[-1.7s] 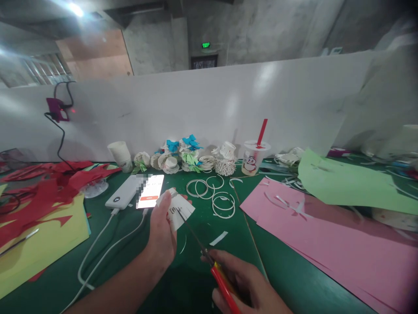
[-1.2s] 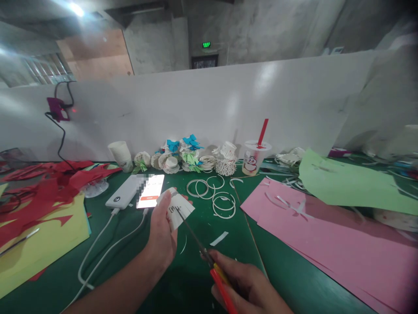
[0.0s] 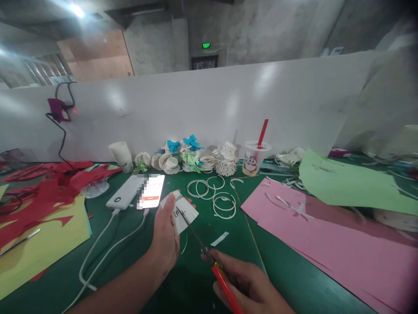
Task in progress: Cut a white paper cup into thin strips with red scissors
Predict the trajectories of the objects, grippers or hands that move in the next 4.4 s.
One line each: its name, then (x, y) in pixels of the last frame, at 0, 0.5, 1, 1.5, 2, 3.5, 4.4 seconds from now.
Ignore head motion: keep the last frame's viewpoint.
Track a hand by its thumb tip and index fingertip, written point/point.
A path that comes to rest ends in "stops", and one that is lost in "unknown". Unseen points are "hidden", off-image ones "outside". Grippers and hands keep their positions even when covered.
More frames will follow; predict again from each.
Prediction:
white printed paper cup: (182, 212) (184, 210) (179, 206) (180, 207) (179, 207) (184, 212) (177, 204)
right hand: (208, 277)/(197, 268) (216, 274)/(204, 261) (211, 287)/(204, 270) (208, 286)/(202, 263) (209, 282)/(202, 258) (212, 274)/(201, 257) (211, 293)/(204, 267)

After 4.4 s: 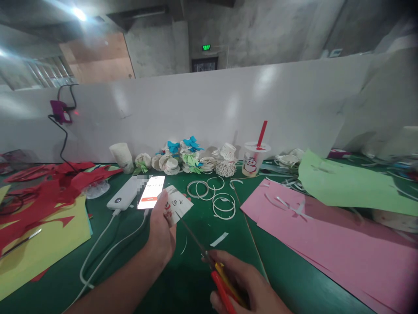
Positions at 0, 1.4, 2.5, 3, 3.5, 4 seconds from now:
white printed paper cup: (176, 205) (179, 209) (184, 213) (184, 212) (183, 214) (176, 208)
left hand: (168, 192)/(177, 190) (171, 194)/(180, 194) (179, 197)/(186, 198) (178, 197)/(186, 198) (172, 196)/(181, 192) (165, 191)/(173, 190)
right hand: (210, 292)/(202, 266) (209, 282)/(200, 267) (208, 280)/(201, 258) (210, 275)/(200, 261) (207, 283)/(198, 267) (209, 294)/(202, 265)

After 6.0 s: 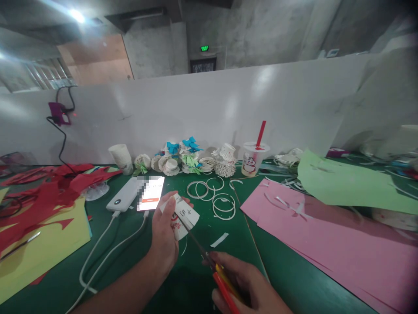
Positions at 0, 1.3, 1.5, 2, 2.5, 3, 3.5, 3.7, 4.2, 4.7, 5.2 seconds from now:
white printed paper cup: (182, 216) (176, 210) (177, 211) (178, 210) (181, 214) (184, 217) (184, 217) (184, 216) (179, 210) stops
left hand: (173, 197)/(177, 193) (164, 194)/(173, 193) (166, 195)/(173, 193) (166, 195)/(172, 193) (171, 198)/(175, 194) (175, 200)/(178, 195) (175, 200)/(178, 196) (174, 200)/(178, 195) (170, 193)/(175, 192) (165, 192)/(174, 192) (168, 195)/(174, 193)
right hand: (207, 291)/(201, 275) (211, 288)/(201, 275) (208, 285)/(201, 275) (207, 280)/(199, 275) (209, 281)/(200, 267) (212, 280)/(200, 264) (208, 276)/(199, 267) (208, 281)/(199, 274) (213, 285)/(203, 267) (209, 291)/(203, 273) (208, 281)/(201, 272)

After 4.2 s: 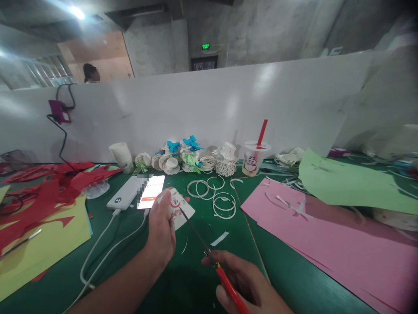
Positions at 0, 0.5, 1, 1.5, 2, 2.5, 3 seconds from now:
right hand: (212, 283)/(202, 264) (208, 289)/(202, 271) (207, 279)/(200, 270) (208, 283)/(202, 269) (207, 281)/(199, 267) (208, 281)/(202, 271) (210, 292)/(203, 270)

